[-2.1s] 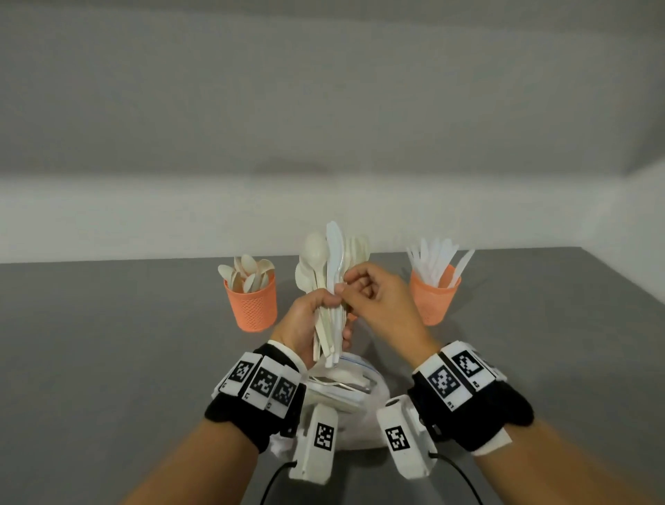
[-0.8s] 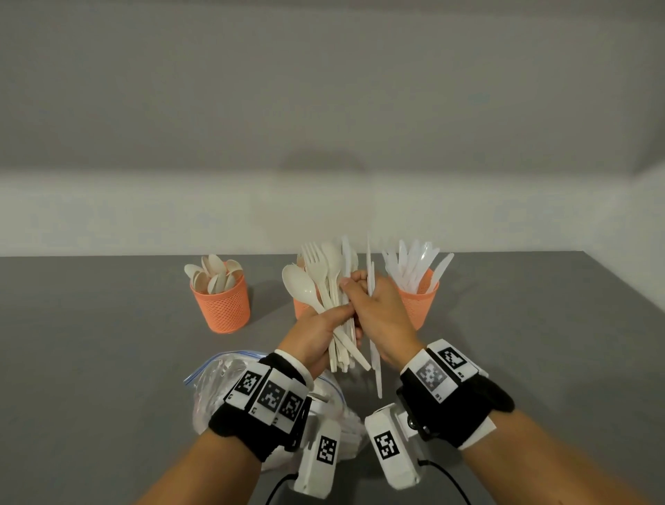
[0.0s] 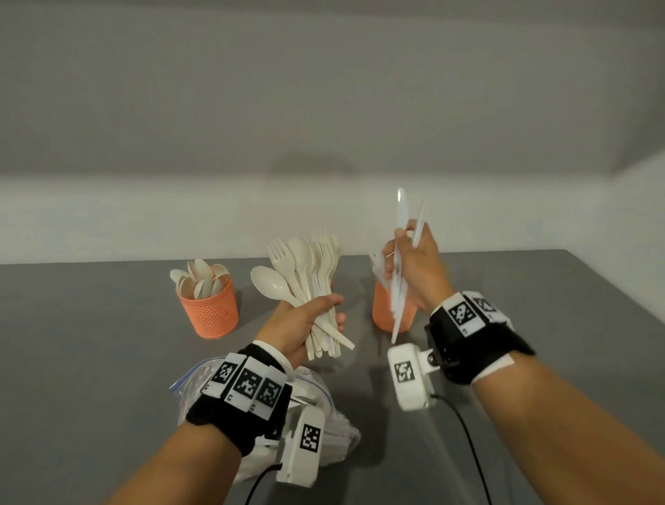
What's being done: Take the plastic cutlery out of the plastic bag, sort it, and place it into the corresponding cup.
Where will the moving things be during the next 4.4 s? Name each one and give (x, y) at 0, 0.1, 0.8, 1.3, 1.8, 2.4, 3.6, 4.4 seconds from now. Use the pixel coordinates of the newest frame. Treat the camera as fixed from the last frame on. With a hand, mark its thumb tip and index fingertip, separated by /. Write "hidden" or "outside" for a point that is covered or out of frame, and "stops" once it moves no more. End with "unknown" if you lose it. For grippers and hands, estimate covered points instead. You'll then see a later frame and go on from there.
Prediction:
bunch of white plastic cutlery: (310, 294) (310, 294) (299, 304) (303, 304) (309, 307) (299, 309) (301, 302) (255, 300)
white plastic knife: (405, 273) (405, 292) (404, 463) outside (422, 259) hidden hidden hidden
white plastic knife: (399, 248) (421, 241) hidden hidden hidden hidden hidden hidden
left hand: (341, 294)/(339, 282) (340, 292)/(342, 280) (322, 297)/(327, 301) (327, 292)/(329, 301) (336, 310)/(343, 313) (320, 301)/(335, 307) (328, 309)/(337, 299) (281, 292)/(300, 290)
right hand: (401, 227)/(398, 229) (414, 215)/(410, 209) (396, 265)/(393, 243) (394, 488)/(419, 468) (430, 226)/(423, 229) (342, 256)/(337, 251) (405, 277)/(402, 290) (306, 255)/(299, 269)

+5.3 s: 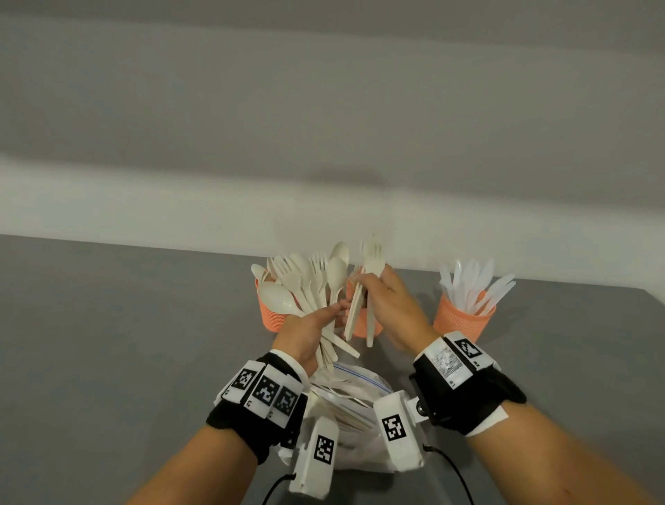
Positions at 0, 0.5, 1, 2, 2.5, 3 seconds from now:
bunch of white plastic cutlery: (312, 302) (290, 294) (290, 290) (299, 296) (301, 290) (306, 294)
few white plastic forks: (366, 289) (400, 242) hidden hidden hidden hidden
white plastic fork: hidden hidden hidden (315, 286) (331, 274) (336, 286)
left hand: (343, 305)/(352, 302) (312, 285)/(321, 284) (313, 282)/(323, 286) (328, 309)/(336, 288) (323, 282)/(332, 278) (329, 309)/(329, 310)
right hand: (359, 272)/(354, 278) (387, 244)/(391, 233) (342, 239)/(334, 232) (308, 290)/(309, 292) (327, 265)/(323, 263) (295, 281)/(303, 283)

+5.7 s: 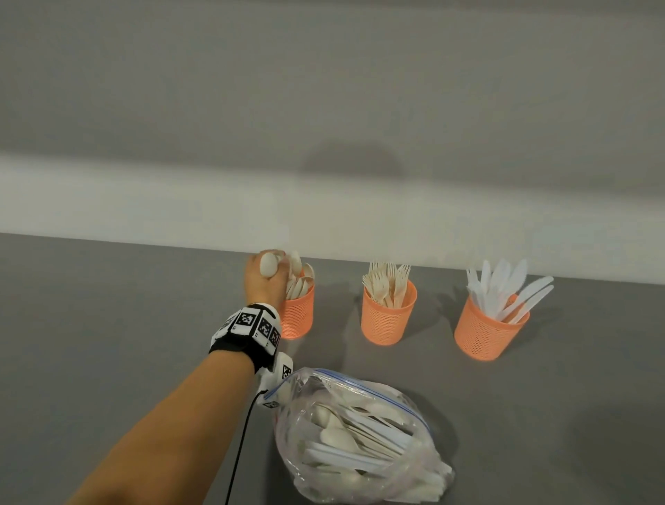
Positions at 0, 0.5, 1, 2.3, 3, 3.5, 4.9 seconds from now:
clear plastic zip bag: (359, 437) (359, 437) (361, 435) (347, 444) (318, 409) (300, 400) (300, 400)
bunch of white plastic cutlery: hidden hidden hidden (347, 404) (413, 330) (387, 353) (389, 328)
left hand: (287, 258)/(282, 253) (302, 259)/(288, 239) (316, 427)/(314, 418) (313, 432)/(315, 365) (280, 379)/(265, 365) (414, 381)/(417, 356) (419, 342)/(420, 338)

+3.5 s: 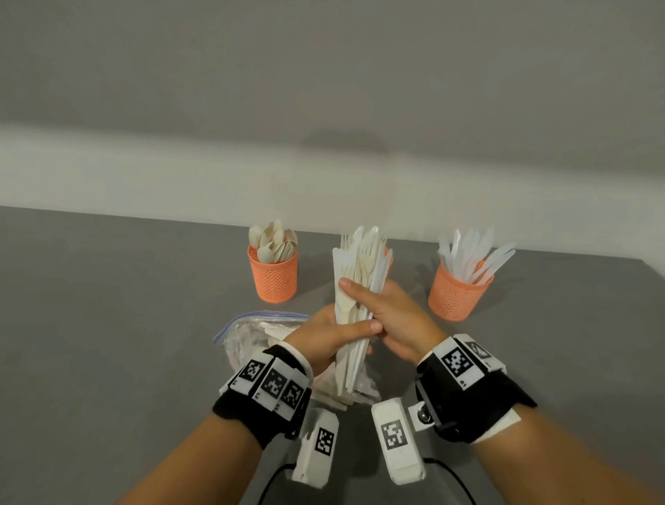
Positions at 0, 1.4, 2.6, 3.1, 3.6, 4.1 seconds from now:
bunch of white plastic cutlery: (357, 302) (362, 283) (374, 272) (371, 273) (364, 280) (352, 275)
few white plastic knives: hidden (432, 289) (471, 253) hidden hidden hidden
white plastic knife: hidden hidden hidden hidden (386, 248) (402, 272)
left hand: (381, 326)/(385, 306) (388, 295)/(390, 293) (399, 282)/(401, 281) (398, 276)/(402, 265) (383, 292)/(391, 285) (375, 280)/(381, 276)
right hand: (341, 278)/(336, 270) (424, 264)/(420, 273) (465, 243)/(465, 239) (455, 223)/(453, 203) (377, 264)/(382, 267) (379, 246)/(379, 252)

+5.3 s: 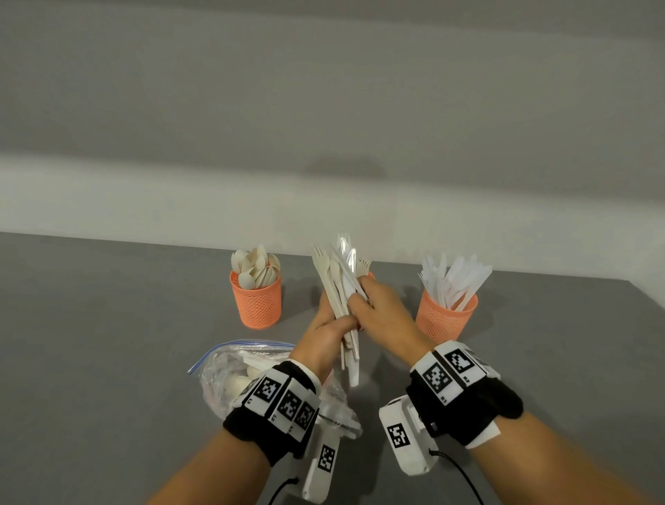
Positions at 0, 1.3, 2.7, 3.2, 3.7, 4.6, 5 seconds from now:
bunch of white plastic cutlery: (343, 304) (355, 292) (344, 305) (349, 312) (350, 316) (351, 307) (324, 309)
white plastic knife: (355, 283) (471, 261) hidden hidden hidden hidden hidden
few white plastic forks: hidden hidden hidden hidden hidden (379, 281) (355, 285)
left hand: (361, 318)/(354, 275) (373, 293)/(370, 310) (369, 306)/(376, 307) (375, 332)/(379, 330) (370, 330)/(377, 328) (370, 312)/(384, 311) (347, 318)/(358, 299)
right hand: (350, 292)/(345, 298) (456, 263)/(458, 263) (354, 258)/(354, 269) (356, 268)/(349, 264) (497, 200)/(490, 211) (367, 276)/(357, 288) (328, 294)/(328, 289)

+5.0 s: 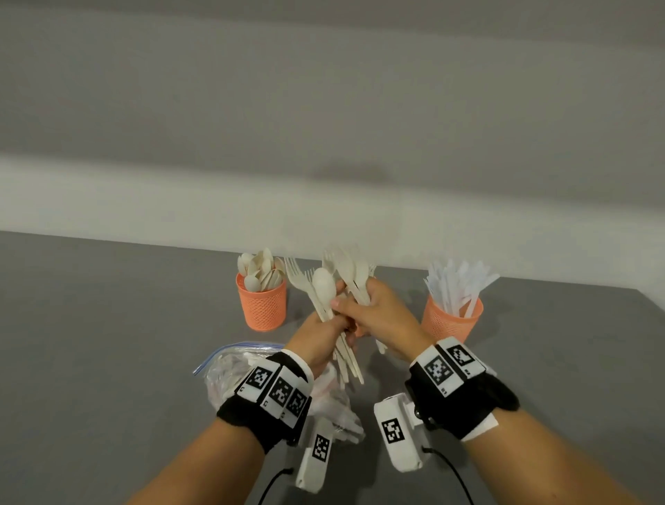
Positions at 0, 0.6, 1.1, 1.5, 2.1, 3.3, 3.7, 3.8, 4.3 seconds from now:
bunch of white plastic cutlery: (328, 312) (323, 320) (321, 318) (305, 312) (295, 302) (288, 286) stops
few white plastic forks: (359, 289) (351, 296) (354, 307) (360, 307) (344, 300) (342, 278) stops
white plastic fork: hidden hidden hidden hidden hidden (343, 269) (356, 246) (370, 243) hidden
left hand: (351, 322)/(361, 303) (339, 325)/(361, 313) (342, 316)/(353, 301) (332, 306)/(340, 299) (315, 293)/(324, 294) (306, 275)/(310, 273) (306, 277)/(310, 276) (306, 278)/(310, 276) (312, 276)/(312, 285)
right hand: (332, 298)/(332, 292) (331, 302)/(333, 289) (334, 304)/(326, 302) (337, 287)/(331, 292) (330, 295)/(330, 305) (342, 254)/(353, 240) (346, 247)/(347, 239) (358, 238)/(364, 233) (358, 263)/(350, 256)

